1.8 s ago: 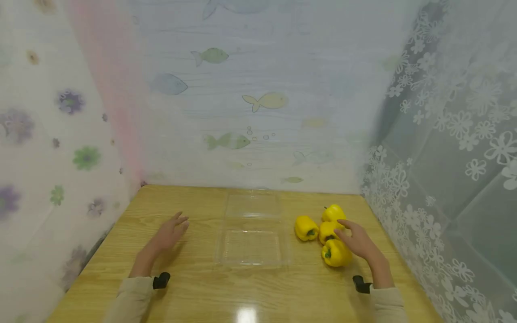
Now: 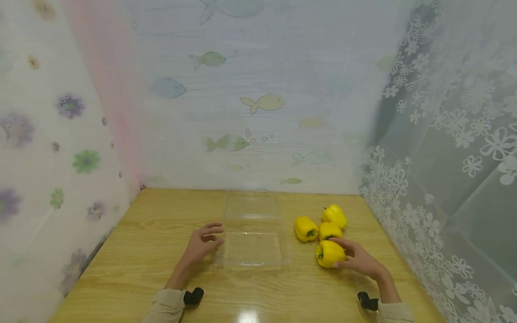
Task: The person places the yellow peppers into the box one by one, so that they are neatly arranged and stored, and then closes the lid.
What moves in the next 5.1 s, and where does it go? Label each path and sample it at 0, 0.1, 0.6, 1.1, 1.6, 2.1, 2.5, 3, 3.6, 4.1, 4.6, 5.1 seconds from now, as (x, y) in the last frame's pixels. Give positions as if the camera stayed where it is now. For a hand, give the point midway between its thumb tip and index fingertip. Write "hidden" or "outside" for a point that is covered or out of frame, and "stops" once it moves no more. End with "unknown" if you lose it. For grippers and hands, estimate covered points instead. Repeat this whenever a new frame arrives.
yellow bell pepper: (330, 254) (330, 254) (329, 254) (328, 251) (327, 249) (322, 245) (313, 244) (298, 243) (288, 243) (281, 243) (274, 240) (266, 241)
right hand: (328, 250) (328, 251) (327, 250) (327, 247) (325, 245) (321, 242) (312, 241) (298, 241) (288, 240) (280, 240) (273, 237) (264, 239)

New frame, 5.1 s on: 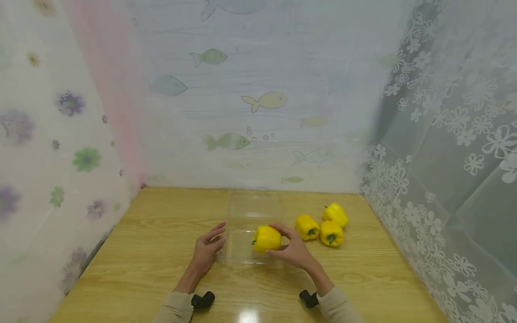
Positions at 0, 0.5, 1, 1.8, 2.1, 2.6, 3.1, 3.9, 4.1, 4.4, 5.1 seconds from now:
yellow bell pepper: (267, 240) (264, 239) (263, 236) (254, 234) (252, 232) (246, 229) (244, 230) stops
right hand: (265, 238) (261, 236) (260, 234) (250, 231) (248, 229) (243, 226) stops

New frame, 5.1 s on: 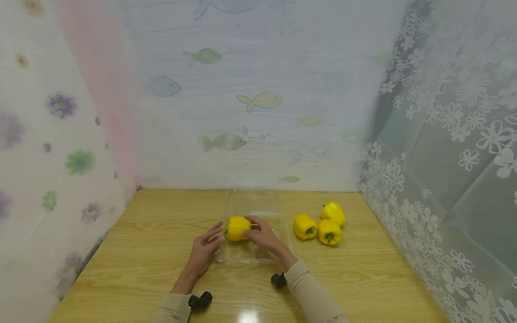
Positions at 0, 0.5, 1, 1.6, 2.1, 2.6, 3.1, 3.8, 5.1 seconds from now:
right hand: (241, 224) (242, 224) (247, 217) (280, 201) (296, 213) (301, 218) (298, 223) (303, 228) (297, 228)

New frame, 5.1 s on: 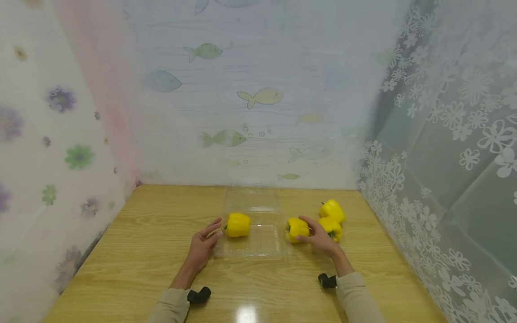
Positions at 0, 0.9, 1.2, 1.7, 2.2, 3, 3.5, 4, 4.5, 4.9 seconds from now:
yellow bell pepper: (297, 231) (299, 231) (299, 231) (299, 231) (300, 231) (300, 228) (302, 226) (302, 222) (296, 221) (290, 220)

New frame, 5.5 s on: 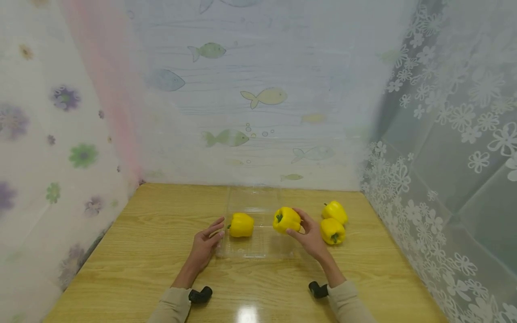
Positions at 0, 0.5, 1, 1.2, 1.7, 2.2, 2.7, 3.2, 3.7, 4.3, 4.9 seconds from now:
yellow bell pepper: (287, 221) (275, 219) (274, 220) (274, 220) (274, 220) (273, 220) (270, 222) (267, 224) (267, 225) stops
right hand: (287, 219) (275, 217) (273, 217) (273, 217) (274, 216) (273, 216) (268, 218) (265, 220) stops

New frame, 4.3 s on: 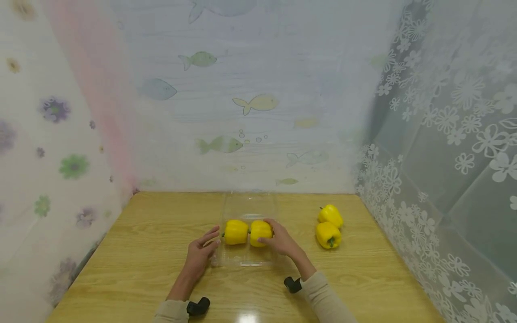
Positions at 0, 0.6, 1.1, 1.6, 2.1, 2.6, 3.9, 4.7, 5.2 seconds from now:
right hand: (258, 229) (258, 229) (258, 229) (259, 227) (259, 227) (260, 227) (285, 220) (297, 219) (312, 216)

